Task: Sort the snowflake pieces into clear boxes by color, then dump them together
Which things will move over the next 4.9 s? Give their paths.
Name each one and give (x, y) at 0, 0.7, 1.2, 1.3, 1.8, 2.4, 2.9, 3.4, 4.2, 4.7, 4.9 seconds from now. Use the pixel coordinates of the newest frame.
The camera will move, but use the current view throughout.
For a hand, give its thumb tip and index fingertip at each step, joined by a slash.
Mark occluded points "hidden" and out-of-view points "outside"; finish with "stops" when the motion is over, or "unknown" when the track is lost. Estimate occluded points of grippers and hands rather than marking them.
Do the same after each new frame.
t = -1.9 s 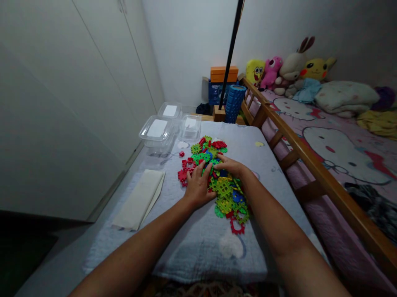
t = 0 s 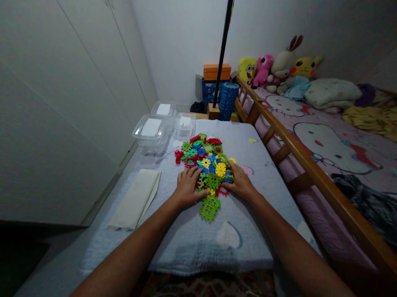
pile of colorful plastic snowflake pieces: (208, 167) (207, 171) (209, 174) (209, 174) (209, 179) (210, 181) (211, 177) (210, 175) (208, 171) (204, 169) (203, 167)
left hand: (207, 191)/(203, 170) (197, 164)/(193, 158) (203, 158)/(199, 149) (207, 162)/(203, 149) (207, 147)/(207, 147) (213, 154)/(209, 147) (209, 204)/(210, 169) (212, 210)/(210, 172) (191, 181)/(190, 162) (206, 229)/(206, 186) (208, 238)/(210, 192)
right hand: (222, 184)/(224, 160) (212, 155)/(211, 147) (219, 161)/(223, 151) (216, 163)/(220, 151) (214, 165)/(211, 158) (226, 157)/(227, 151) (210, 148)/(215, 139) (205, 154)/(205, 152) (225, 186)/(223, 164) (219, 193)/(223, 166) (216, 179)/(218, 160)

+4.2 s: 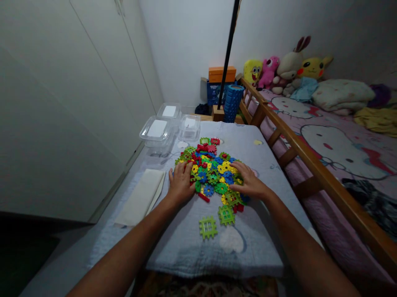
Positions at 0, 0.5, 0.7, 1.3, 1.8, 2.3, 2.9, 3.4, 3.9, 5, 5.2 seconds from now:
left hand: (195, 182)/(194, 163) (210, 231)/(210, 188) (211, 240)/(214, 194) (201, 192)/(190, 164) (207, 186)/(200, 156) (225, 184)/(221, 153) (202, 158)/(200, 147) (202, 166)/(208, 158) (210, 156)/(210, 155) (203, 177)/(210, 174) (199, 184)/(207, 179)
right hand: (229, 188)/(227, 166) (223, 195)/(227, 168) (220, 181)/(222, 162) (218, 167)/(217, 161) (207, 164)/(211, 152) (219, 164)/(221, 153) (233, 198)/(239, 171) (228, 194)/(231, 169) (228, 183)/(228, 164) (227, 170)/(225, 159) (221, 166)/(220, 157)

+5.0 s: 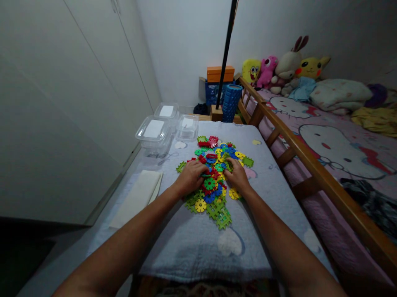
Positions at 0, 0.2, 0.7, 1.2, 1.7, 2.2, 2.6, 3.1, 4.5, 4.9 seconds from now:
left hand: (200, 178)/(208, 175) (197, 185)/(205, 180) (203, 214)/(201, 178) (205, 179)/(200, 160) (202, 202)/(197, 168) (210, 195)/(205, 162) (220, 199)/(213, 161) (204, 178)/(196, 166) (194, 156)/(194, 150) (189, 154)/(185, 147)
right hand: (225, 170)/(223, 159) (219, 166)/(218, 157) (208, 190)/(209, 169) (222, 186)/(225, 167) (222, 189)/(224, 167) (215, 177)/(218, 159) (216, 166)/(219, 155) (211, 166)/(199, 156) (208, 164)/(206, 156) (203, 152)/(204, 150)

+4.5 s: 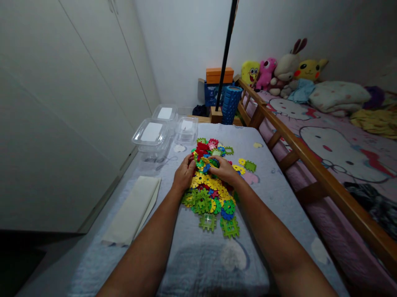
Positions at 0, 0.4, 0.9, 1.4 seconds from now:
left hand: (194, 161)/(194, 154) (189, 158)/(185, 151) (198, 169)/(193, 156) (190, 166)/(189, 153)
right hand: (209, 169)/(206, 161) (204, 156)/(204, 154) (216, 150)/(214, 148) (199, 144)/(201, 141)

